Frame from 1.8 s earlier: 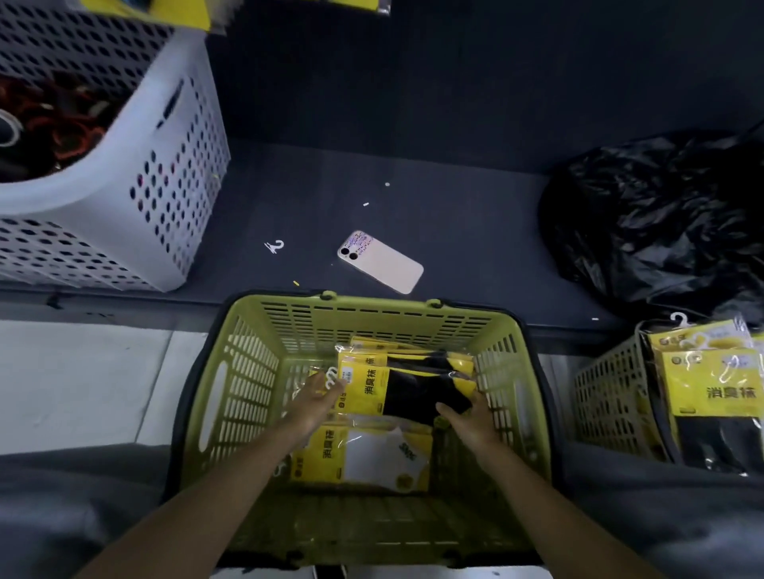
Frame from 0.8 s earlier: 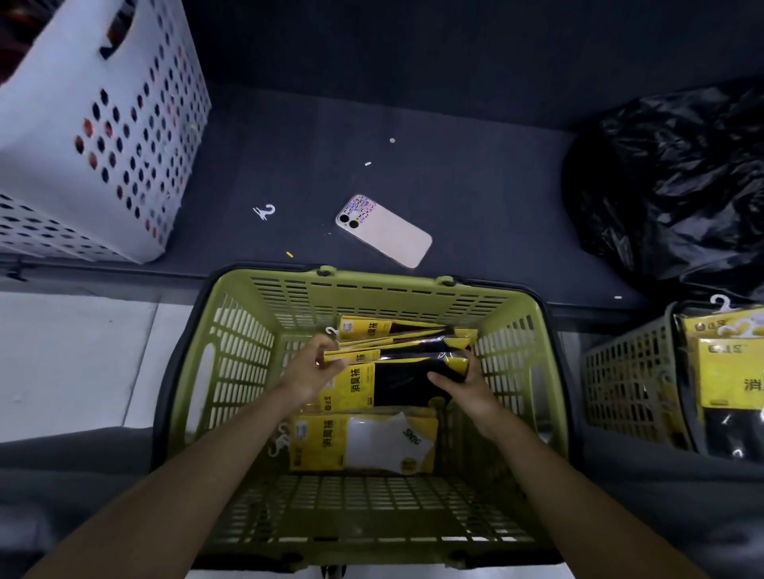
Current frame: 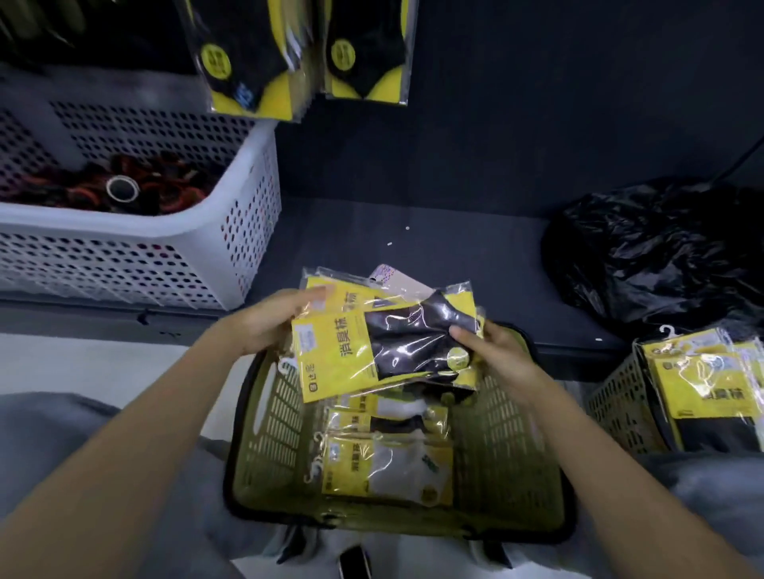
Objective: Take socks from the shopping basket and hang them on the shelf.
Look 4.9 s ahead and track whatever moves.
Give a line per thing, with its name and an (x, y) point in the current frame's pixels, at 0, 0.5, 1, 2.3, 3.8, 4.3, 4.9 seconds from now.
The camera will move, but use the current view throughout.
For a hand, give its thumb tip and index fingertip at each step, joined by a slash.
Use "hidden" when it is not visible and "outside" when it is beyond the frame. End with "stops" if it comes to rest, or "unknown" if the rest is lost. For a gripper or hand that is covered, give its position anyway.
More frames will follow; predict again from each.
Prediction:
yellow pack of black socks: (384, 343) (413, 172) (413, 129) outside hidden hidden hidden
yellow pack of black socks with white lettering: hidden (348, 188) (334, 120) (265, 8) outside hidden hidden
yellow pack of black socks: hidden hidden (297, 149) outside (269, 51) (392, 83) (381, 58)
left hand: (336, 285)/(345, 305) (375, 187)/(368, 175) (334, 9)/(332, 47) outside outside outside outside
right hand: (451, 332)/(449, 321) (453, 243)/(458, 241) (448, 9)/(448, 1) outside outside outside outside

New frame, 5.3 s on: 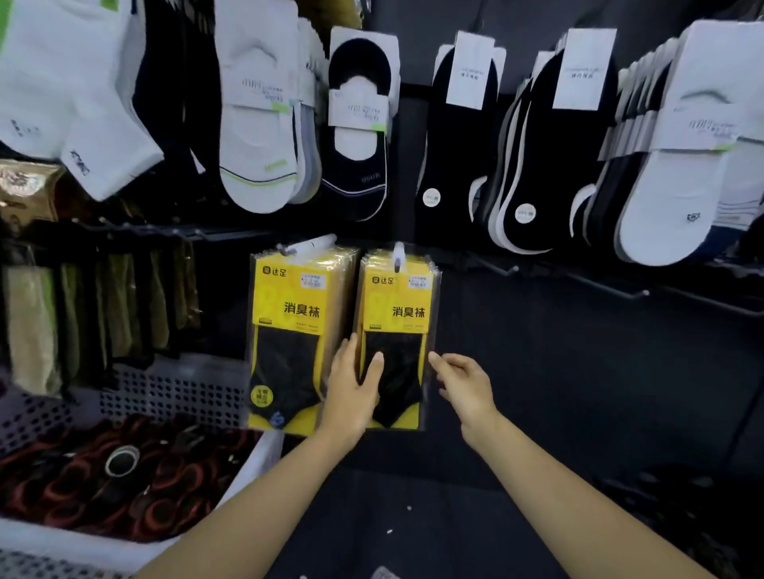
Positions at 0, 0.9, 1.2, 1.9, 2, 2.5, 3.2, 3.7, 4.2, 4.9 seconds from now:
yellow pack of white socks with green lettering: hidden outside outside outside outside (423, 572) (444, 495) (423, 403) (393, 364) (402, 278)
yellow pack of grey socks: hidden hidden hidden outside outside outside (357, 502) (256, 393) (257, 389) (415, 428)
left hand: (379, 350)/(353, 327) outside outside outside outside outside/(411, 546) (403, 387)/(407, 397) (259, 297)/(264, 334) (251, 287)/(213, 338) (294, 303)/(256, 355)
right hand: (429, 355)/(435, 357) outside outside outside outside outside/(484, 565) (457, 371)/(452, 366) (437, 314)/(429, 325) (423, 326)/(426, 336) (443, 307)/(431, 309)

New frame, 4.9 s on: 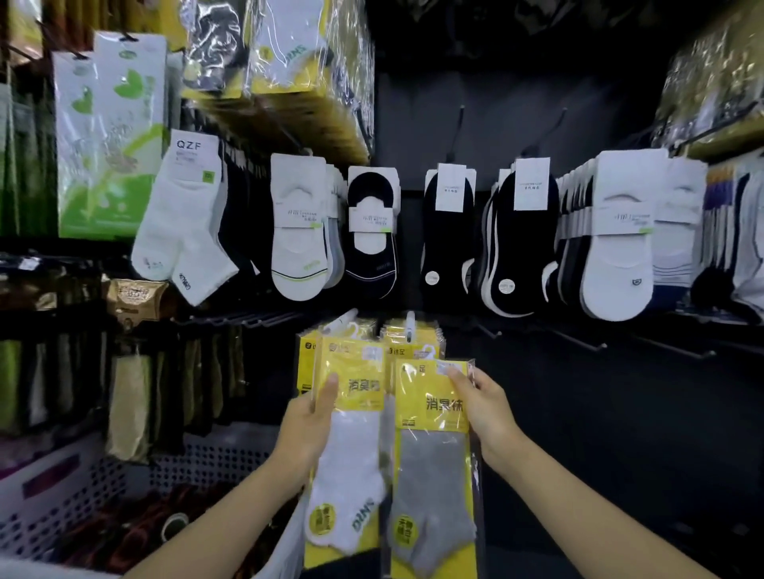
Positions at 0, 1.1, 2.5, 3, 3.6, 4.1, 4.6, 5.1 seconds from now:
yellow pack of grey socks: (433, 468) (430, 430) hidden hidden hidden hidden hidden hidden
yellow pack of white socks with green lettering: (349, 451) (388, 459) (400, 455) stops
left hand: (336, 372)/(312, 413) (377, 385)/(366, 427) outside outside outside outside outside outside
right hand: (447, 367)/(438, 369) (421, 377)/(415, 381) outside outside outside outside outside outside

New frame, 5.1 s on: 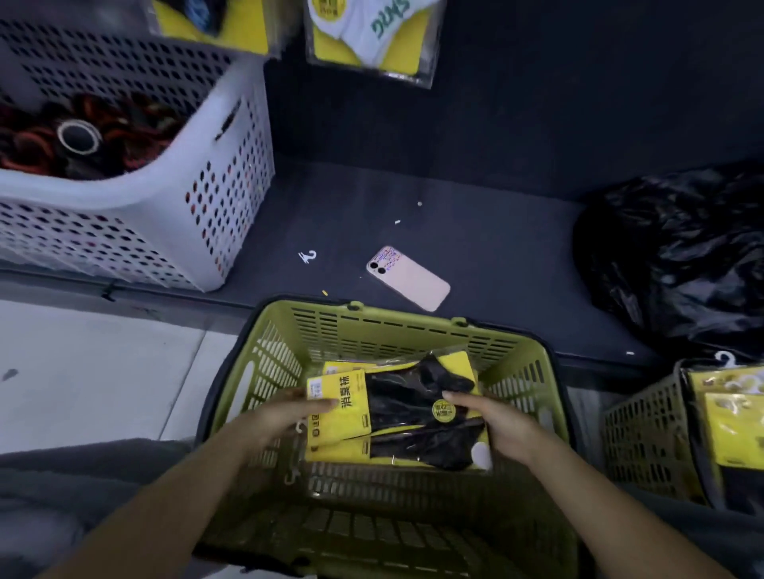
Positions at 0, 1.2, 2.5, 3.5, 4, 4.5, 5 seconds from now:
yellow pack of black socks: (392, 398) (745, 24) outside hidden hidden hidden hidden
yellow pack of black socks with red lettering: (396, 448) hidden outside outside outside hidden hidden
yellow pack of white socks with green lettering: (364, 367) hidden hidden outside outside outside outside

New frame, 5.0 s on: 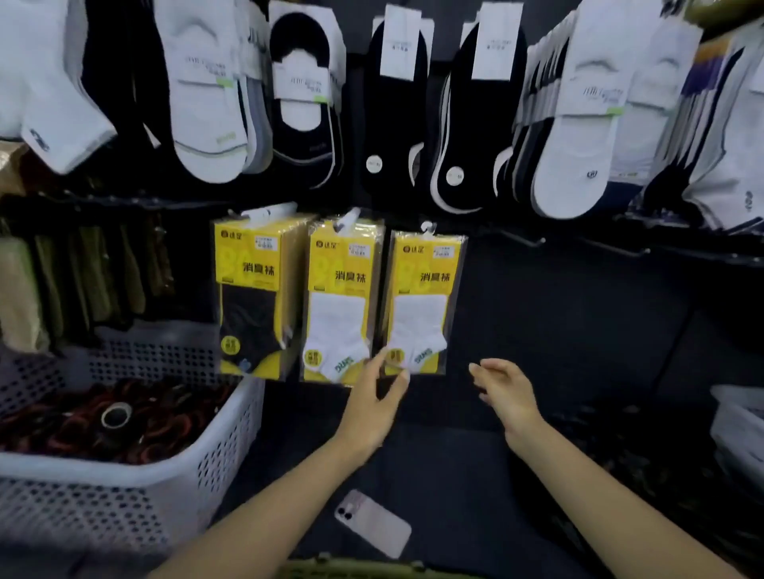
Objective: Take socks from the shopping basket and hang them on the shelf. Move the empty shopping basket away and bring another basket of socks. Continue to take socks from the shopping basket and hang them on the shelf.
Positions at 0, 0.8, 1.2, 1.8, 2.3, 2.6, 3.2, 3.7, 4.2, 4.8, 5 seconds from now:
green shopping basket: (376, 569) outside outside outside outside outside outside outside outside outside hidden
yellow pack of black socks with yellow lettering: hidden hidden hidden outside outside outside outside outside outside (371, 485) (426, 391)
yellow pack of plain white socks: hidden hidden hidden hidden hidden hidden outside outside outside (325, 407) (333, 379)
left hand: (405, 369)/(390, 342) outside outside outside outside outside outside outside outside (357, 402)/(349, 407) (328, 301)/(333, 304)
right hand: (469, 366)/(476, 364) outside outside outside outside outside outside outside outside/(396, 575) (425, 401)/(417, 392) (461, 310)/(450, 302)

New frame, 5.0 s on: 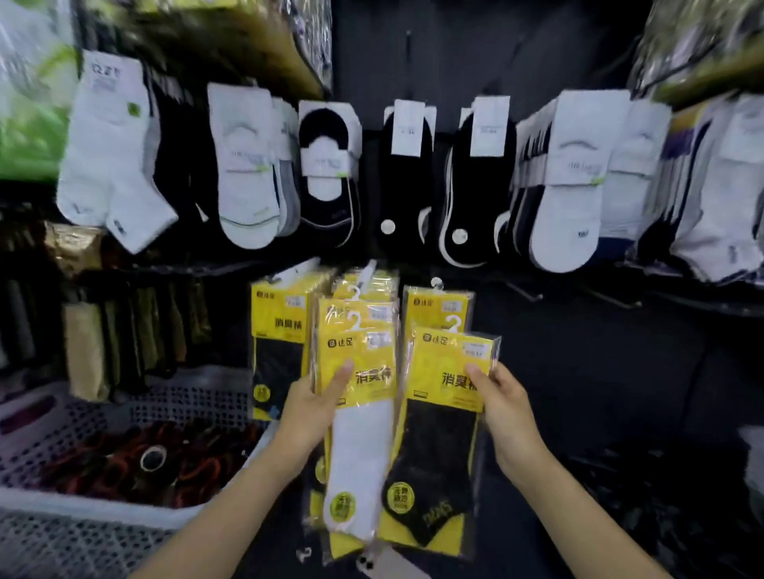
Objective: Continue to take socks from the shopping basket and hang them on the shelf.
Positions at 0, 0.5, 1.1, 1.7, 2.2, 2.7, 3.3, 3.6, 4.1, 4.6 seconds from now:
yellow pack of black socks with yellow lettering: (439, 439) (437, 374) (445, 341) (445, 341) hidden hidden hidden hidden hidden hidden
yellow pack of plain white socks: (358, 436) (340, 368) (395, 385) (448, 411) (435, 370) (420, 337) (420, 337) hidden hidden hidden
yellow pack of black socks with yellow lettering: hidden hidden hidden (363, 397) (338, 381) (366, 401) (459, 391) (444, 377) (438, 352) (438, 352)
yellow pack of black socks with red lettering: hidden hidden hidden hidden hidden hidden (361, 389) (348, 375) (377, 388) (447, 393)
left hand: (351, 361)/(354, 360) (323, 305)/(321, 317) (375, 324)/(375, 325) (350, 329)/(355, 339) (320, 316)/(321, 333) (351, 339)/(357, 344) (351, 328)/(359, 342) (339, 310)/(342, 340) (365, 320)/(374, 336) (423, 332)/(419, 320)
right hand: (467, 364)/(458, 357) (452, 315)/(446, 316) (434, 328)/(427, 329) (475, 350)/(469, 350) (455, 322)/(451, 321) (460, 345)/(455, 353) (479, 322)/(473, 320) (455, 310)/(448, 305) (460, 338)/(462, 345) (471, 334)/(464, 332)

